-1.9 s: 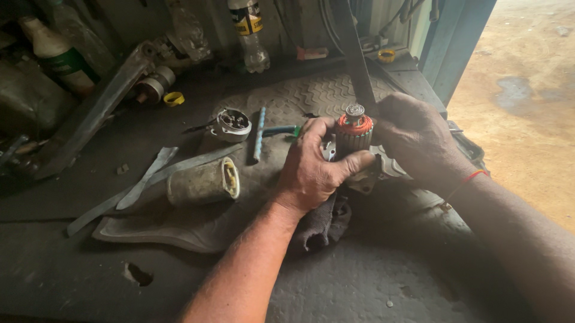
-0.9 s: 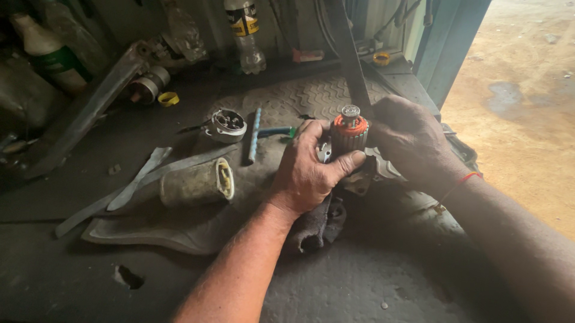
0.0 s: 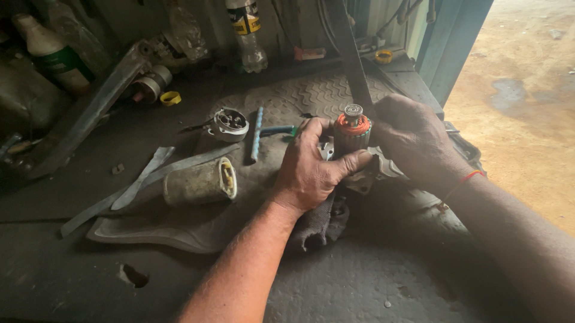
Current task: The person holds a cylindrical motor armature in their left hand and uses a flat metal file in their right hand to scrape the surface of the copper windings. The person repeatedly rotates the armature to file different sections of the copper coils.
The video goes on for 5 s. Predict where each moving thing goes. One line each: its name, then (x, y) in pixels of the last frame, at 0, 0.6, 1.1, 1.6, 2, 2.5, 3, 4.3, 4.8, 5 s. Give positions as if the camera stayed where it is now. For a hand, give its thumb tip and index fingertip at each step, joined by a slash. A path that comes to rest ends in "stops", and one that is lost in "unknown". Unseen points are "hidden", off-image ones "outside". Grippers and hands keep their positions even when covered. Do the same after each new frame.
long flat metal file: (350, 58) (349, 58) (349, 58) (347, 58) (348, 58) (346, 59) (346, 59) (501, 8) (517, 30) (512, 30)
left hand: (368, 157)/(348, 132) (361, 159)/(336, 102) (365, 161)/(329, 93) (367, 161)/(320, 97) (367, 162)/(322, 97) (365, 159)/(323, 94) (364, 158)/(324, 91) (359, 154)/(351, 124) stops
right hand: (371, 124)/(371, 122) (369, 122)/(370, 124) (368, 123)/(369, 124) (369, 122)/(367, 123) (367, 122)/(368, 125) (365, 125)/(367, 127) (368, 127)/(364, 122) (405, 99)/(393, 109) (394, 115)/(401, 106) (392, 114)/(401, 103)

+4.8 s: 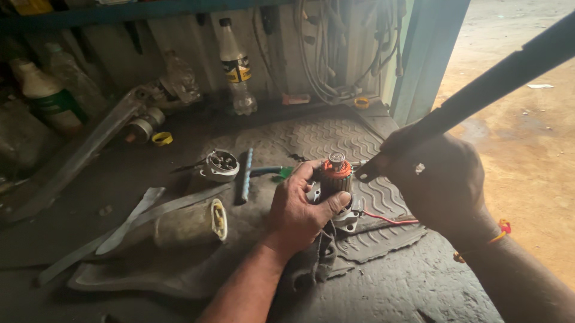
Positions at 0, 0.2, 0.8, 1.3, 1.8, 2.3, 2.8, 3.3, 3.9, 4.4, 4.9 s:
long flat metal file: (472, 97) (468, 97) (429, 97) (394, 109) (460, 106) (470, 84) (453, 90) (425, 95) (453, 98) (475, 130) (472, 129)
left hand: (348, 195)/(341, 168) (351, 195)/(341, 167) (348, 194)/(340, 170) (352, 195)/(342, 170) (341, 197)/(339, 169) stops
right hand: (378, 162)/(383, 155) (376, 162)/(383, 153) (367, 175)/(365, 173) (358, 189)/(363, 176) (377, 156)/(384, 152) (374, 161)/(377, 154) (366, 163)/(371, 159) (357, 187)/(364, 177) (358, 192)/(371, 179) (375, 166)/(388, 168) (367, 169)/(382, 167)

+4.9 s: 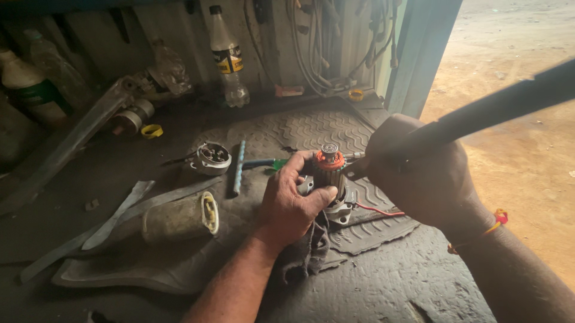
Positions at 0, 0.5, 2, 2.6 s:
long flat metal file: (468, 119) (460, 98) (469, 125) (468, 103)
right hand: (361, 161)/(376, 159) (354, 177)/(365, 165) (366, 158)/(379, 158) (354, 175)/(370, 162)

